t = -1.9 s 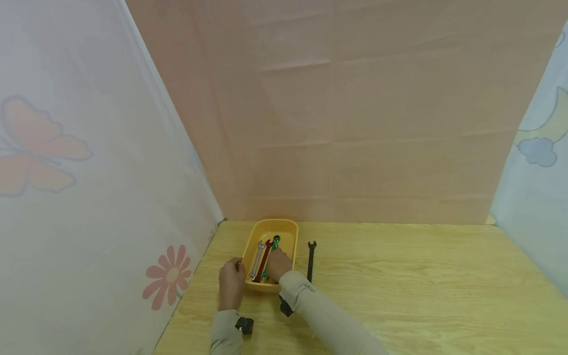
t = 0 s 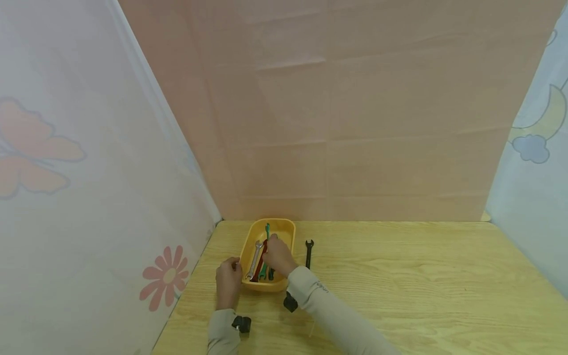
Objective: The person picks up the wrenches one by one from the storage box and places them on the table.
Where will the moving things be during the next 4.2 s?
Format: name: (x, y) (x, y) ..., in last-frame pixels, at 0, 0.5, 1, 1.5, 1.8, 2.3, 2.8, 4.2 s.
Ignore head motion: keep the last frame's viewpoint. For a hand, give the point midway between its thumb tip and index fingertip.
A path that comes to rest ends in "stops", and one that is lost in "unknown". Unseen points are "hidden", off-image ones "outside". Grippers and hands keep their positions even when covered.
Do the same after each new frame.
green combination wrench: (269, 250) (270, 249) (271, 248) (277, 244) (278, 244) (282, 243) (289, 242) (301, 243)
right hand: (273, 250) (274, 247) (276, 244) (278, 246) (280, 245) (285, 245) (292, 244) (305, 245)

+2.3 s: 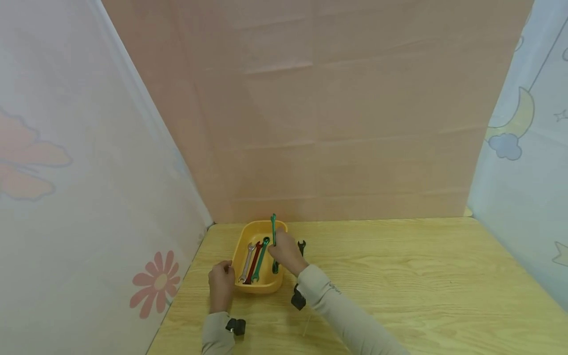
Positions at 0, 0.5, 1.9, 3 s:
green combination wrench: (274, 244) (281, 243) (293, 243) (299, 247)
right hand: (277, 246) (284, 244) (296, 245) (303, 248)

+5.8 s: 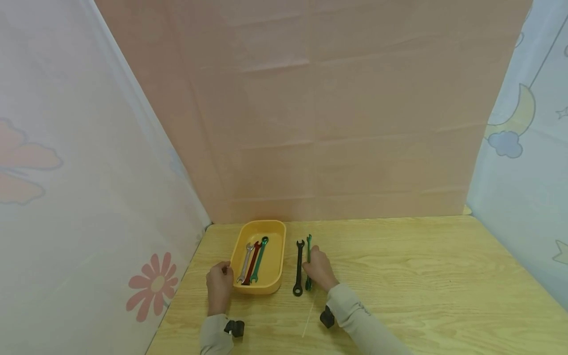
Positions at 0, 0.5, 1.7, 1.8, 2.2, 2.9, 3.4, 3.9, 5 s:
right hand: (313, 264) (313, 266) (315, 268) (315, 268) (315, 270) (317, 271) (317, 269) (317, 265) (314, 251)

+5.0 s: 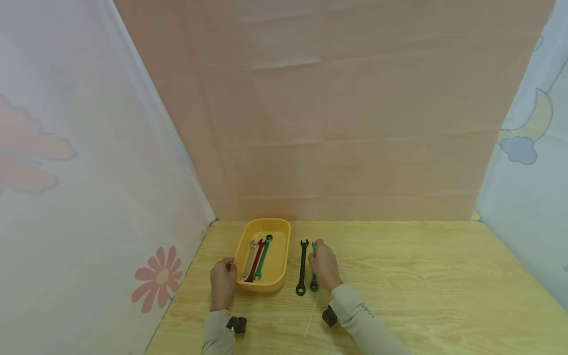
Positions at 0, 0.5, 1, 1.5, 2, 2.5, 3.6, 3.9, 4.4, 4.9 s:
right hand: (318, 251) (315, 249) (313, 245) (311, 241) (309, 240) (307, 240) (301, 236) (299, 236) (294, 236) (290, 236)

